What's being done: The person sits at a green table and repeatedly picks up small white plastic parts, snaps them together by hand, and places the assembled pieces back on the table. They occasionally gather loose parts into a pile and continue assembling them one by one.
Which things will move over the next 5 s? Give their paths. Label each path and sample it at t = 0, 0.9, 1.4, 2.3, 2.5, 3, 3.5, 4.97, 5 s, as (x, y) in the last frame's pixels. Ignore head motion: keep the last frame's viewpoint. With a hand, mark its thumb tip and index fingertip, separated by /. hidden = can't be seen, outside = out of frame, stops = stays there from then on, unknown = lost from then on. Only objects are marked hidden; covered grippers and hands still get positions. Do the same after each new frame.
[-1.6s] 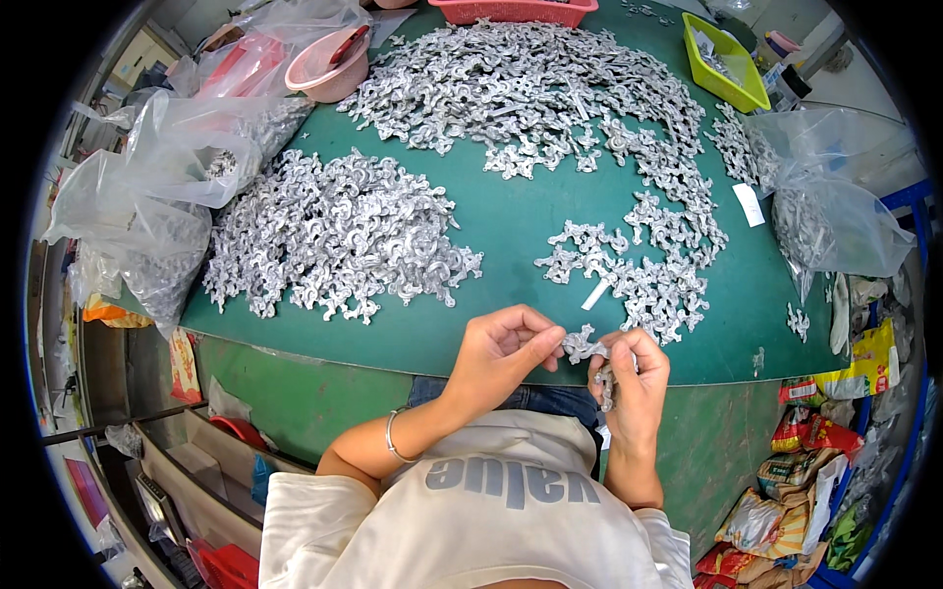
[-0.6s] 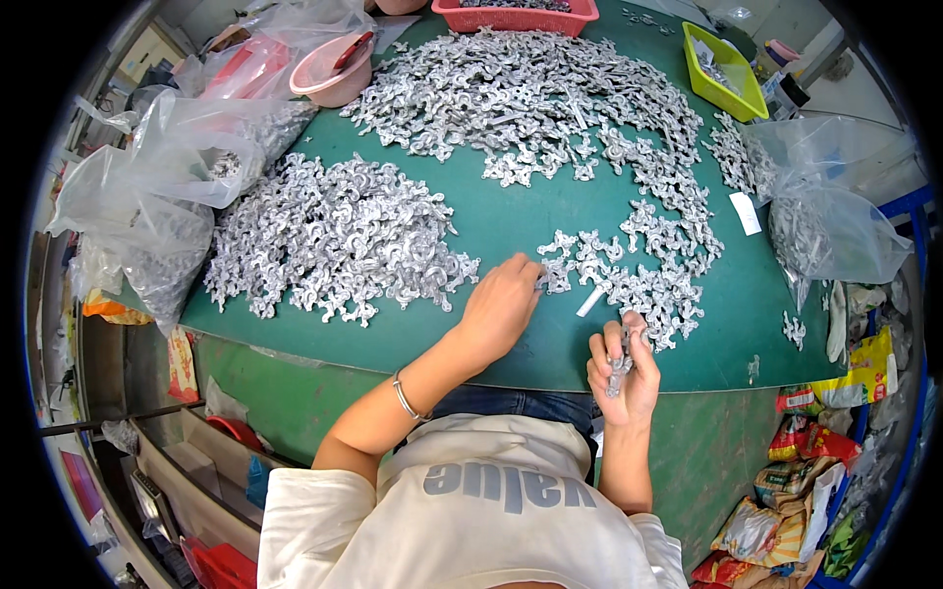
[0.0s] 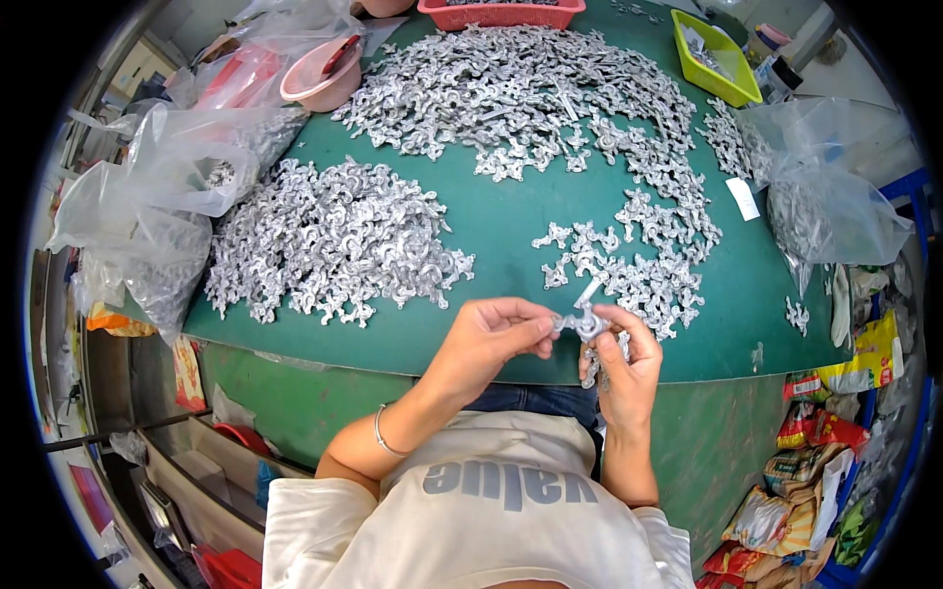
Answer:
handful of small grey-white parts: (601, 365) (602, 371) (598, 376) (619, 353) (611, 363) (607, 386) (615, 391) (599, 404) (599, 403)
grey-white three-armed part: (584, 324) (586, 357) (588, 355) hidden hidden hidden hidden hidden hidden
grey-white three-armed part: (556, 272) (556, 272) (556, 272) (572, 281) (563, 321) (578, 348) (589, 363) (590, 381) (590, 381)
left hand: (542, 321)/(552, 318) (561, 371)/(567, 355) (559, 364)/(567, 349) (552, 304)/(559, 284) (548, 334)/(567, 307) (563, 360)/(569, 310) (545, 356)/(554, 330) (566, 423)/(563, 389) (568, 425)/(564, 392)
right hand: (601, 333)/(596, 308) (605, 330)/(608, 343) (619, 331)/(595, 336) (625, 327)/(623, 300) (595, 347)/(596, 328) (594, 361)/(593, 358) (611, 366)/(610, 355) (620, 358)/(603, 347) (620, 357)/(604, 347)

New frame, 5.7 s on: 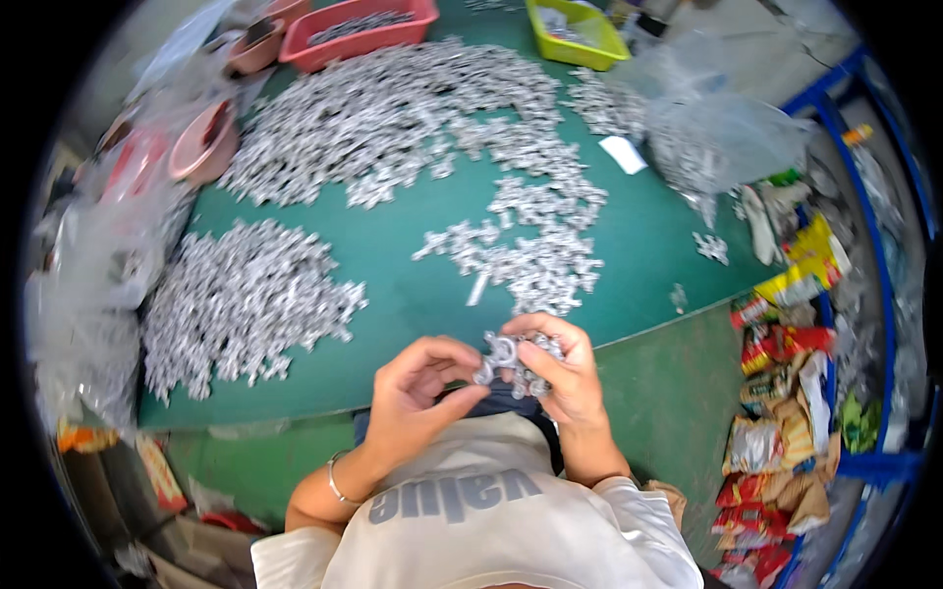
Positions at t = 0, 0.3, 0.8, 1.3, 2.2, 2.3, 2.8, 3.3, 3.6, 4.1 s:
handful of small grey-white parts: (533, 368) (664, 296) (686, 290) (656, 308) (548, 367) (548, 369) (550, 374) (587, 311) (596, 324) hidden
grey-white three-armed part: (500, 355) (659, 265) (711, 250) stops
grey-white three-armed part: hidden hidden hidden (574, 251) (509, 352) (510, 352) (511, 360) (325, 295) hidden hidden
left hand: (482, 394)/(475, 363) (470, 369)/(473, 343) (464, 352)/(468, 335) (473, 358)/(478, 340) (482, 368)/(485, 339) (483, 370)/(486, 341) (482, 393)/(486, 355) (319, 310)/(310, 297) (325, 317)/(313, 299) (369, 319)/(365, 295)
right hand: (522, 346)/(507, 328) (672, 272)/(673, 264) (685, 267)/(685, 262) (576, 258)/(582, 245) (529, 355)/(520, 336) (529, 357)/(522, 337) (530, 364)/(521, 338) (567, 303)/(567, 290) (579, 309)/(576, 304) (550, 381)/(552, 380)

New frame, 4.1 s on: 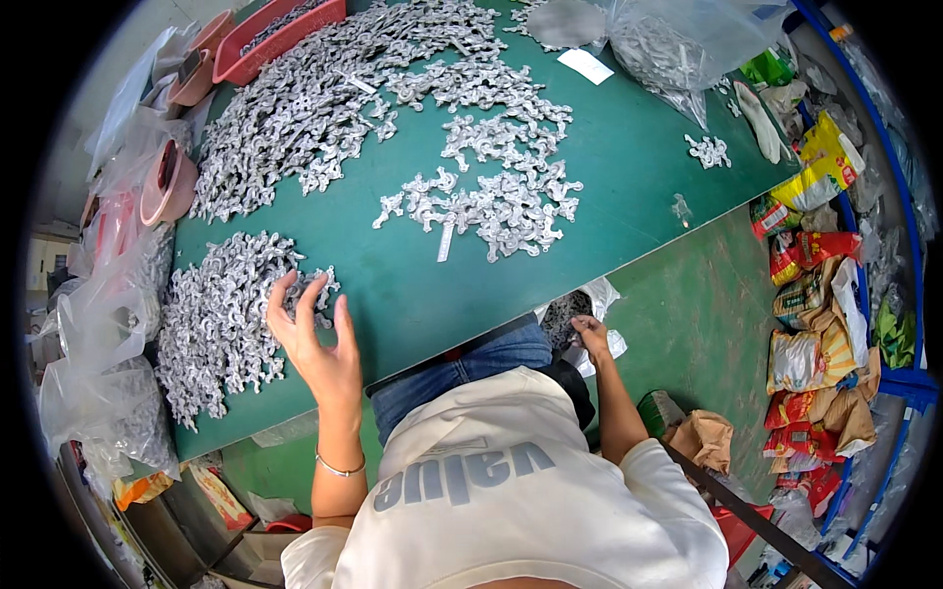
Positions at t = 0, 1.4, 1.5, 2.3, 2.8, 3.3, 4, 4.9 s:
clump of loose grey-white parts: (330, 152) (323, 139) (323, 146) (399, 165) (421, 165) stops
small grey plastic strips: hidden hidden hidden hidden hidden (388, 93) (435, 9) outside
left hand: (338, 300)/(326, 278) (327, 150)/(262, 151) unknown
right hand: (570, 322)/(573, 321) (325, 129)/(319, 88) (327, 141)/(324, 100) (402, 175)/(374, 141) (387, 89)/(389, 79) (380, 108)/(380, 103) (426, 3)/(421, 13) outside

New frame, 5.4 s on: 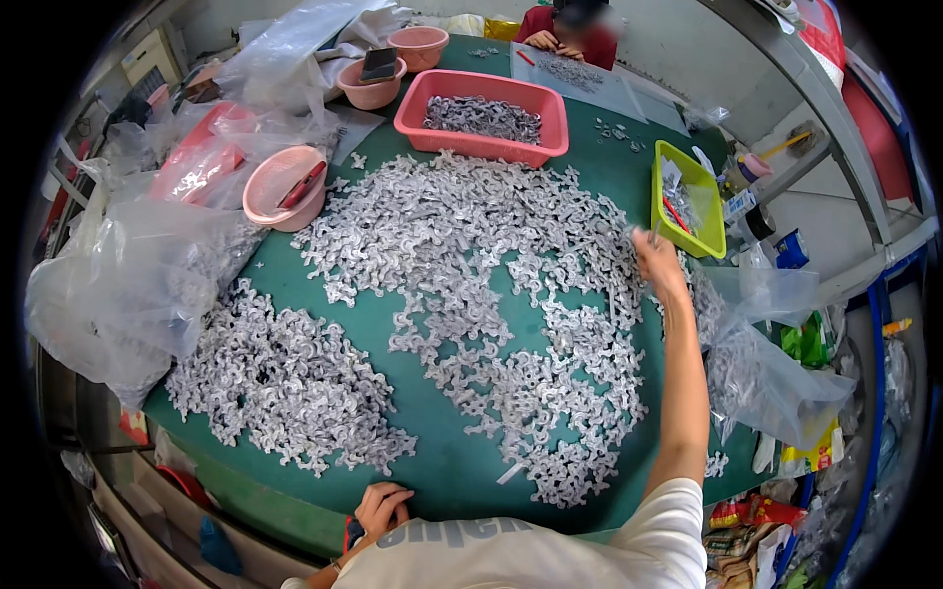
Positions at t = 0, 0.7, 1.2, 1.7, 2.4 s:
small grey plastic strips: (654, 236) (624, 305) (799, 417) (801, 416) (816, 412)
right hand: (634, 235)/(632, 246) (624, 309)/(632, 307) (790, 413)/(796, 413) (804, 429)/(811, 420) (811, 420)/(822, 411)

